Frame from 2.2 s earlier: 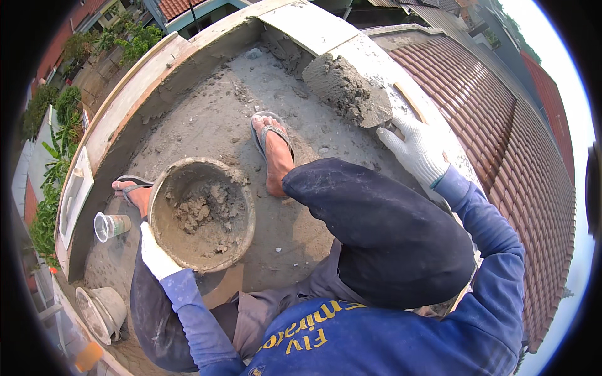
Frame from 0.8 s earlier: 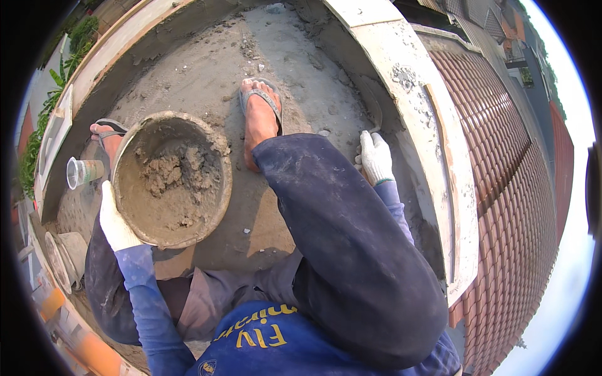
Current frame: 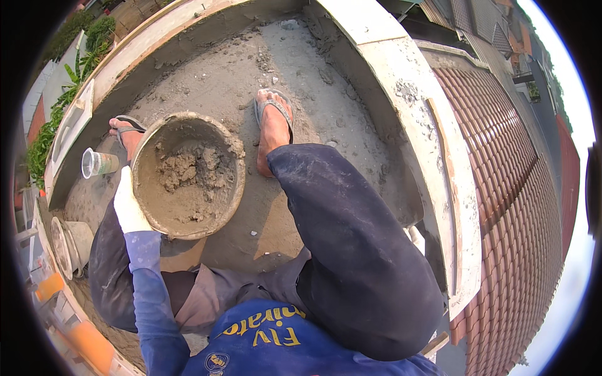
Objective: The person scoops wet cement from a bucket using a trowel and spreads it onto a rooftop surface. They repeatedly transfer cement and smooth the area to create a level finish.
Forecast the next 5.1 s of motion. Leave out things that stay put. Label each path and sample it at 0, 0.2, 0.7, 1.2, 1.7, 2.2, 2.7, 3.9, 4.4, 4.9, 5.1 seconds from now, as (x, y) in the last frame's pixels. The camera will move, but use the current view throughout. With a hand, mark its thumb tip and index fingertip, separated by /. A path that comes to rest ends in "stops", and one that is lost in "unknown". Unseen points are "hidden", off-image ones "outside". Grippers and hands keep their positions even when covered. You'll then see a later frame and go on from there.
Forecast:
cement bucket: (188, 176) (209, 162) (205, 167) (211, 177) (200, 175) (189, 169) (180, 182) stops
wooden-handled trowel: (412, 209) (417, 181) (227, 134) (269, 155) (239, 220) (192, 187) (201, 161) (205, 165) stops
clear plastic cup: (99, 164) (99, 164) (99, 164) (99, 164) (99, 164) (99, 164) (99, 164) (97, 194) (125, 194) (132, 182) (100, 165)
left hand: (126, 171)/(139, 162) (160, 138)/(162, 129) (165, 131)/(171, 130) (178, 146)/(182, 142) (158, 148)/(163, 143) (137, 157)/(150, 153) (140, 203)/(139, 196) (114, 216)/(84, 202) (143, 212)/(112, 195) (146, 207)/(115, 185) (113, 190)/(87, 182)
right hand: (402, 228)/(398, 231) (418, 205)/(418, 207) (246, 175)/(251, 152) (287, 166)/(292, 153) (236, 233)/(255, 238) (192, 180)/(198, 204) (257, 139)/(225, 132) (343, 150)/(340, 115) (341, 154)/(341, 120) (338, 157)/(346, 134) (341, 156)/(348, 134)

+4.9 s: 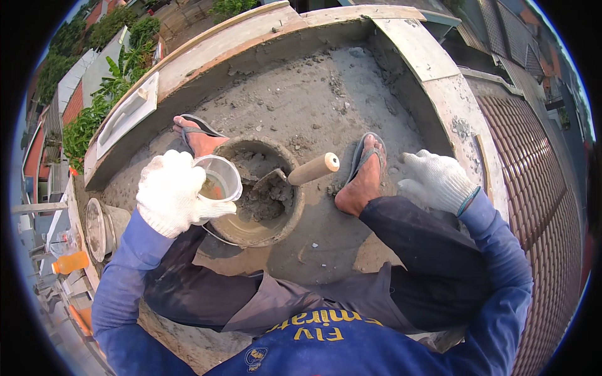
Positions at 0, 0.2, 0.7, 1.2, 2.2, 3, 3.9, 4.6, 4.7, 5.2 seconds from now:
cement bucket: (252, 192) (252, 192) (252, 192) (252, 192) (293, 177) (280, 178) (273, 167) (284, 170) stops
wooden-handled trowel: (284, 176) (284, 176) (284, 176) (279, 174) (325, 161) (307, 214) (299, 185) (307, 179) (308, 181) (299, 157)
clear plastic cup: (216, 182) (183, 159) (136, 186) (144, 206) stops
left hand: (226, 209)/(192, 182) (192, 186)/(160, 173) (146, 186)/(132, 192) (144, 220)/(132, 213) (250, 165)/(252, 153) (215, 163)/(228, 157) (211, 152)/(226, 149) (240, 143)/(245, 135) (241, 141)/(246, 133) (235, 138)/(241, 132)
right hand: (408, 184)/(414, 165) (410, 184)/(416, 165) (369, 174)/(373, 130) (309, 190)/(302, 172) (339, 169)/(336, 154) (308, 234)/(319, 231) (324, 195)/(330, 192) (320, 198)/(329, 192) (321, 201)/(329, 193) (315, 180)/(320, 168)

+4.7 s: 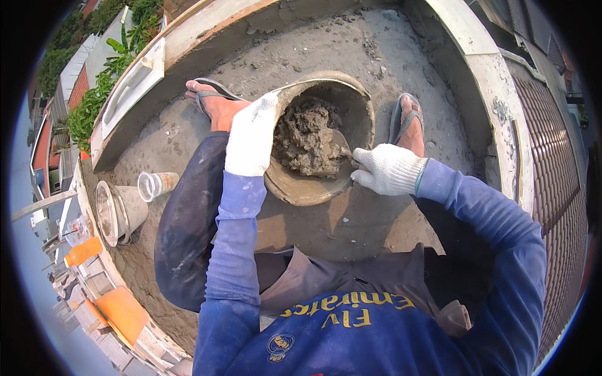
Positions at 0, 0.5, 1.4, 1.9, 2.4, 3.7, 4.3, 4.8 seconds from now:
cement bucket: (318, 138) (313, 136) (315, 140) (312, 130) (325, 131) (327, 142) (316, 126) (317, 125)
wooden-handled trowel: (344, 151) (334, 124) (347, 169) (334, 159) (345, 133) (354, 172) (342, 147) (379, 106)
left hand: (267, 106)/(272, 97) (260, 103)/(265, 96) (261, 108)/(265, 102) (247, 102)/(259, 99) (284, 92)/(288, 85) (290, 113)/(293, 99) (256, 96)/(262, 88) (270, 89)/(273, 73)
right hand: (359, 175)/(366, 165) (352, 151)/(357, 137) (357, 194)/(365, 187) (361, 146)/(358, 170) (366, 167)/(373, 153) (367, 179)/(376, 172) (390, 147)/(378, 151) (417, 105)/(424, 87)

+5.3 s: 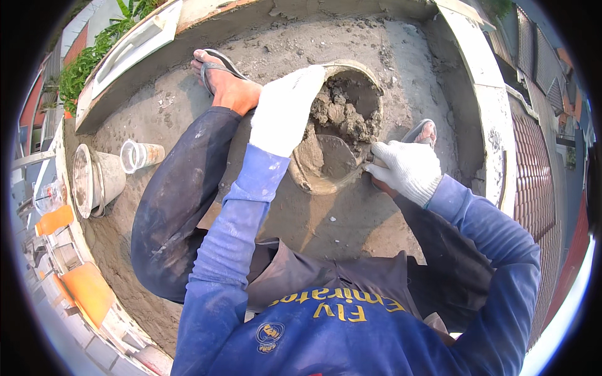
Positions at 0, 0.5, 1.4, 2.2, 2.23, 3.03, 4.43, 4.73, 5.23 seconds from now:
cement bucket: (334, 127) (330, 122) (325, 121) (311, 118) (309, 118) (313, 118) stops
wooden-handled trowel: (352, 158) (353, 153) (365, 143) (444, 41) (443, 38) (434, 51) (439, 73) (442, 73) (452, 77)
left hand: (309, 89)/(316, 72) (284, 80)/(285, 75) (270, 78)/(277, 77) (242, 76)/(262, 75) (241, 76)/(261, 76) (246, 79)/(264, 77) (248, 87)/(259, 80) (244, 82)/(258, 80) (254, 85)/(261, 80)
right hand: (372, 169)/(383, 159) (366, 173)/(376, 165) (378, 162)/(387, 151) (436, 44)/(435, 55) (437, 38)/(436, 49) (423, 54)/(422, 68) (431, 86)/(434, 99) (432, 83)/(428, 93) (439, 97)/(447, 102)

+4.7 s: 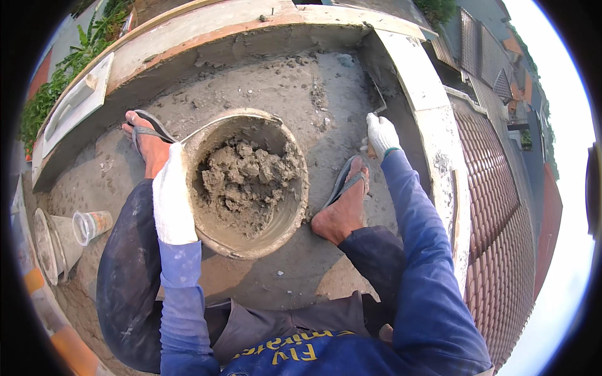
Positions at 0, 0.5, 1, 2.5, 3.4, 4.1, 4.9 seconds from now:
cement bucket: (244, 183) (245, 182) (243, 184) (245, 184) (221, 188) (264, 185) (245, 190)
wooden-handled trowel: (380, 102) (391, 104) (390, 89) (394, 65) (350, 42) (311, 158) (265, 216)
left hand: (169, 153)/(185, 145) (180, 155)/(189, 144) (171, 152)/(187, 144) (174, 153)/(192, 143) (146, 168)/(174, 158) (210, 141)/(221, 136) (189, 157)/(194, 142)
right hand: (369, 115)/(367, 125) (378, 129)/(387, 131) (376, 110)/(384, 115) (403, 63)/(396, 71) (359, 40)/(351, 37) (335, 193)/(339, 179) (281, 241)/(294, 234)

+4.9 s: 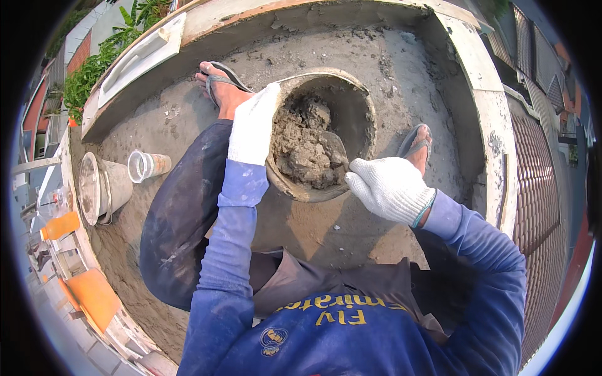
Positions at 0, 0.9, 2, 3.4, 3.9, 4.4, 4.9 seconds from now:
cement bucket: (320, 135) (337, 143) (289, 128) (272, 119) (277, 127) (297, 131) (336, 132)
wooden-handled trowel: (339, 157) (345, 167) (457, 201) (454, 199) (469, 203) (477, 237) (378, 115)
left hand: (270, 99)/(275, 88) (292, 115)/(296, 104) (223, 104)/(246, 97) (217, 101)/(226, 100) (215, 110)/(229, 108) (229, 108)/(247, 102) (311, 85)/(311, 78)
right hand: (351, 182)/(363, 179) (364, 172)/(365, 165) (451, 221)/(458, 216) (444, 213)/(443, 219) (461, 213)/(454, 222) (471, 249)/(470, 250) (402, 162)/(407, 152)

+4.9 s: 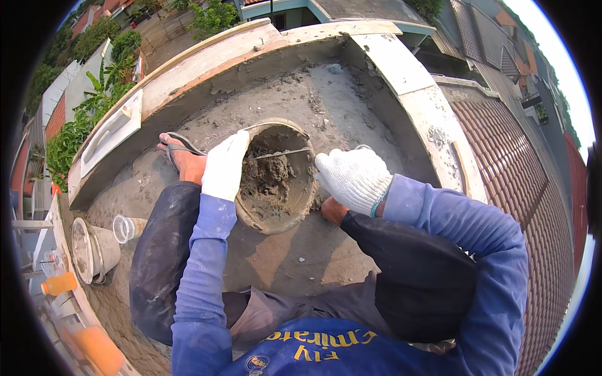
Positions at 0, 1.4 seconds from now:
wooden-handled trowel: (303, 151) (295, 204)
left hand: (242, 141)/(243, 134) (220, 165)/(223, 156)
right hand: (335, 186)/(338, 176) (313, 217)/(317, 210)

